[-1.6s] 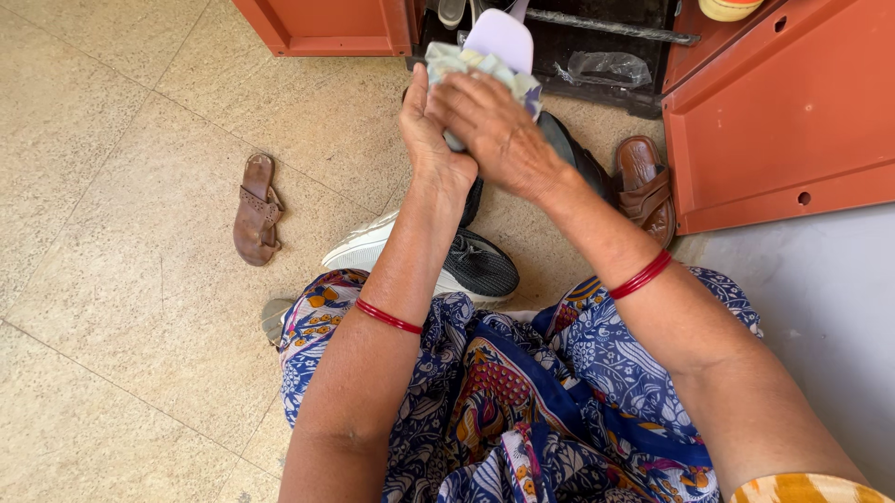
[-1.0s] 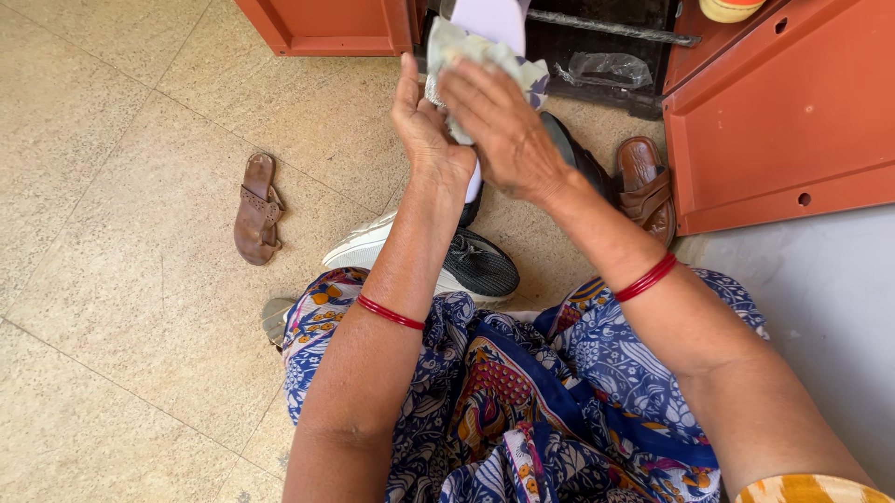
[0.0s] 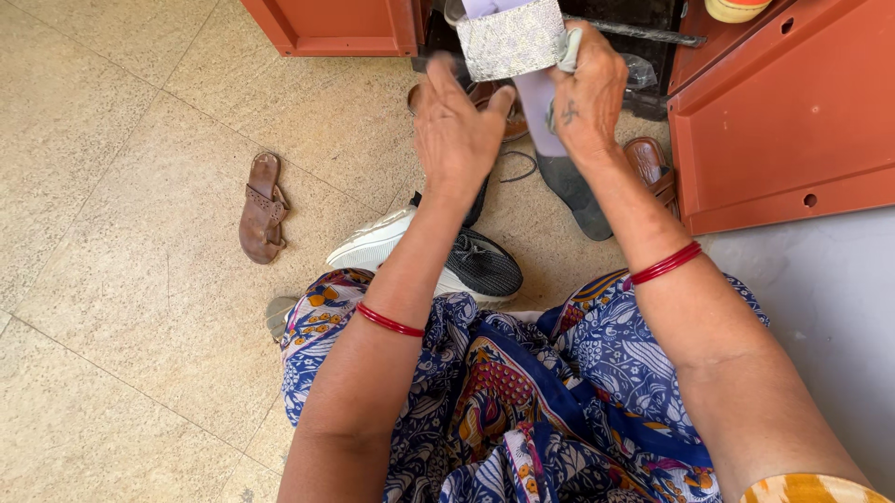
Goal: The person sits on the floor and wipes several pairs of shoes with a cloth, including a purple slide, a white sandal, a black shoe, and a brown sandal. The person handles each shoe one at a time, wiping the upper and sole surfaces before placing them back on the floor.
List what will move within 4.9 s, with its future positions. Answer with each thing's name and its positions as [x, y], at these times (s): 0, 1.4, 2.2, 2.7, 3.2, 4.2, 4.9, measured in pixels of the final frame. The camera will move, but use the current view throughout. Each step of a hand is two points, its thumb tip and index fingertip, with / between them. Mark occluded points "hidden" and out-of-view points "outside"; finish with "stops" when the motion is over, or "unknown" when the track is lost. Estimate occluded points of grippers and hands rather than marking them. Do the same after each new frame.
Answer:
lavender slide sandal with glittery strap: [520, 53] [512, 80] [525, 66] [531, 64] [559, 75] [547, 89] [542, 122]
pale grey-green wiping cloth: [568, 56] [578, 33] [571, 57] [599, 45] [617, 50] [564, 65] [519, 92]
left hand: [507, 92]/[455, 55] [490, 76]/[444, 81] [477, 51]/[481, 75] [480, 50]/[476, 72] [510, 54]/[502, 80] [495, 56]/[496, 73] [546, 137]/[506, 97]
right hand: [558, 53]/[552, 43] [583, 45]/[573, 24] [565, 54]/[557, 36] [593, 36]/[581, 24] [620, 72]/[602, 56] [571, 104]/[553, 84] [554, 118]/[526, 85]

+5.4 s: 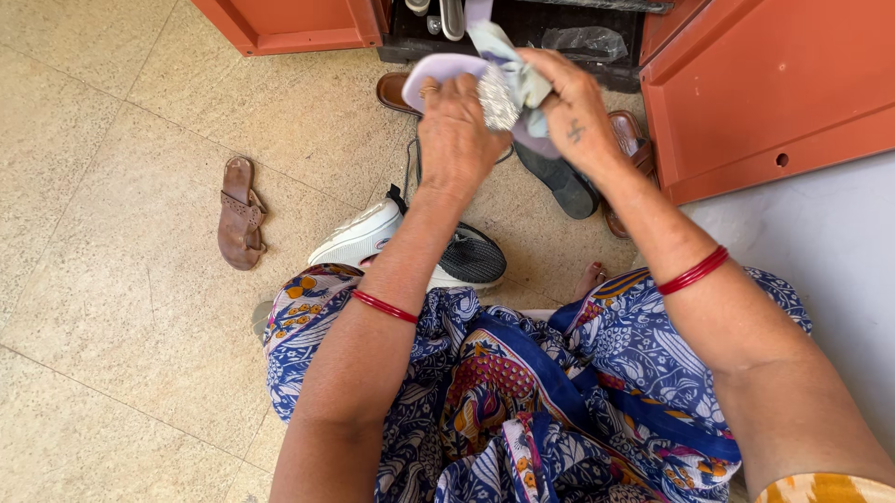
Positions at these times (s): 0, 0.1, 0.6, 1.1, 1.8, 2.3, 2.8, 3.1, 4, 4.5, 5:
lavender slide sandal with glittery strap: [501, 101] [482, 101] [479, 77] [460, 64] [494, 39] [446, 52] [493, 93] [489, 97] [484, 112] [482, 121] [486, 98]
pale grey-green wiping cloth: [515, 75] [485, 73] [508, 69] [526, 68] [527, 107] [566, 49] [524, 46] [577, 31] [506, 68] [542, 52] [478, 70]
left hand: [509, 136]/[464, 80] [513, 139]/[473, 81] [486, 112]/[441, 65] [469, 93]/[419, 48] [449, 38]/[463, 50] [428, 46]/[436, 46] [467, 60]/[489, 67] [488, 85]/[483, 76] [443, 66]/[477, 75] [446, 60]/[469, 71] [435, 48]/[466, 56]
right hand: [544, 93]/[515, 68] [533, 99]/[492, 72] [536, 90]/[508, 60] [545, 107]/[532, 67] [502, 115]/[511, 96] [544, 72]/[550, 30] [527, 63]/[525, 24] [561, 43]/[565, 4] [505, 109]/[472, 84] [566, 65]/[547, 38] [503, 101]/[460, 77]

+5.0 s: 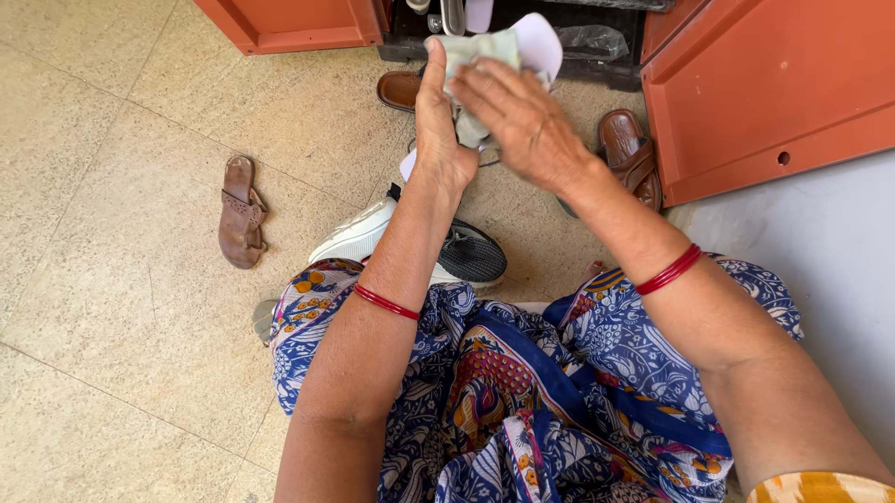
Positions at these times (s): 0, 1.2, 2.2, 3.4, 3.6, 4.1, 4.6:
lavender slide sandal with glittery strap: [487, 101] [482, 98] [488, 113] [502, 88] [493, 98] [496, 86] [502, 88]
pale grey-green wiping cloth: [478, 73] [572, 4] [511, 75] [491, 81] [524, 40] [518, 47] [540, 19]
left hand: [436, 51]/[467, 59] [448, 43]/[474, 52] [448, 47]/[509, 56] [428, 45]/[489, 62] [433, 43]/[505, 56] [430, 42]/[502, 54] [428, 42]/[511, 51]
right hand: [503, 103]/[460, 79] [585, 31]/outside [518, 57]/[525, 9] [482, 96]/[471, 83] [529, 54]/[506, 35] [538, 65]/[512, 22] [515, 57]/[508, 26]

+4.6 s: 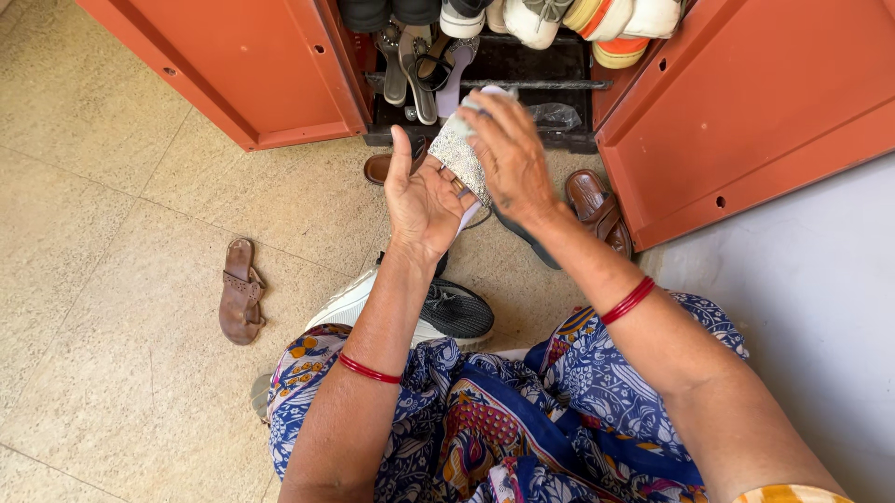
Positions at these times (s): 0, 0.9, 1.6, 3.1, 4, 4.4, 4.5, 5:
lavender slide sandal with glittery strap: [459, 162] [462, 162] [461, 163] [470, 184] [449, 166] [424, 161] stops
pale grey-green wiping cloth: [484, 106] [483, 100] [490, 91] [476, 142] [482, 115] [470, 123] [479, 123] [453, 168]
left hand: [391, 131]/[464, 132] [393, 130]/[466, 130] [394, 131]/[465, 132] [412, 141]/[479, 145] [381, 135]/[448, 132] [354, 134]/[412, 128] [348, 134]/[401, 128] [361, 143]/[395, 131]
right hand: [467, 137]/[458, 113] [480, 117]/[474, 110] [487, 110]/[479, 97] [472, 119]/[480, 129] [492, 128]/[467, 96] [474, 160]/[443, 128] [476, 154]/[449, 138] [456, 145]/[456, 133]

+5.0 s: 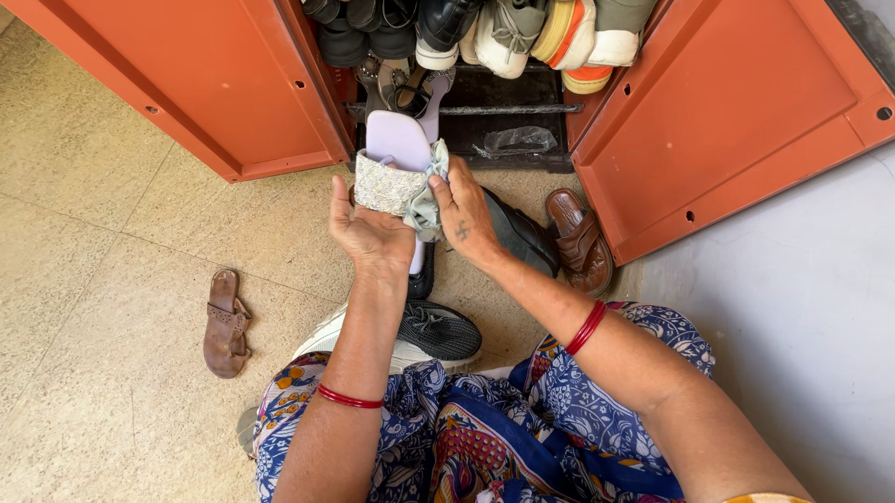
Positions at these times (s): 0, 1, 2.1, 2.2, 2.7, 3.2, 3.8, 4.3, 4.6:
lavender slide sandal with glittery strap: [394, 193] [447, 160] [453, 162] [446, 155] [425, 155] [437, 160] [440, 169] [453, 177] [444, 173]
pale grey-green wiping cloth: [429, 196] [480, 170] [542, 91] [508, 125] [511, 100] [438, 135] [471, 139] [499, 116] [453, 145]
left hand: [337, 177]/[371, 162] [430, 193]/[392, 167] [398, 185]/[417, 186] [394, 182]/[413, 181] [385, 186]/[400, 182] [392, 185]/[411, 187] [392, 189]/[409, 191] [405, 190]/[422, 194] [400, 188]/[417, 192]
right hand: [431, 174]/[431, 162] [479, 169]/[474, 150] [520, 101]/[542, 77] [490, 124]/[498, 111] [497, 118]/[518, 93] [458, 170]/[435, 159] [479, 163]/[462, 140] [521, 114]/[511, 87] [461, 168]/[442, 139]

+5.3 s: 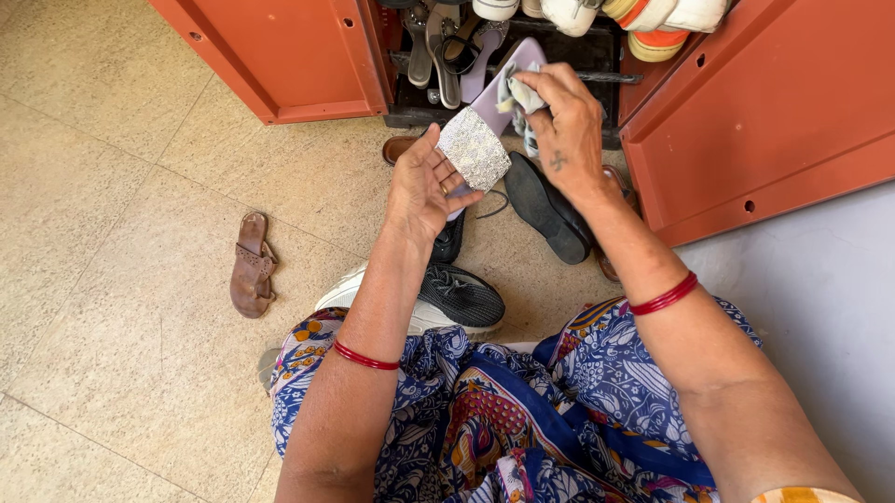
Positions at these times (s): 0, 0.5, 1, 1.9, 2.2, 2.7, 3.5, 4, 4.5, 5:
lavender slide sandal with glittery strap: [481, 134] [480, 158] [465, 132] [466, 101] [457, 96] [442, 97] [492, 134] [481, 151] [480, 129] [471, 137]
pale grey-green wiping cloth: [523, 101] [478, 124] [458, 151] [486, 155] [497, 141] [538, 102] [578, 63] [497, 137] [555, 95] [504, 144]
left hand: [433, 126]/[461, 142] [430, 119]/[472, 145] [406, 109]/[453, 131] [389, 107]/[445, 113] [386, 114]/[440, 108] [399, 121]/[424, 109] [452, 138]/[430, 150] [463, 141]/[444, 126] [471, 133]/[466, 116] [461, 153]/[471, 127]
right hand: [515, 112]/[510, 87] [495, 136]/[475, 114] [481, 152]/[463, 136] [483, 160]/[475, 155] [496, 155]/[481, 150] [531, 94]/[529, 95] [580, 65]/[578, 52] [528, 157]/[485, 118] [562, 88]/[540, 69] [491, 167]/[482, 127]

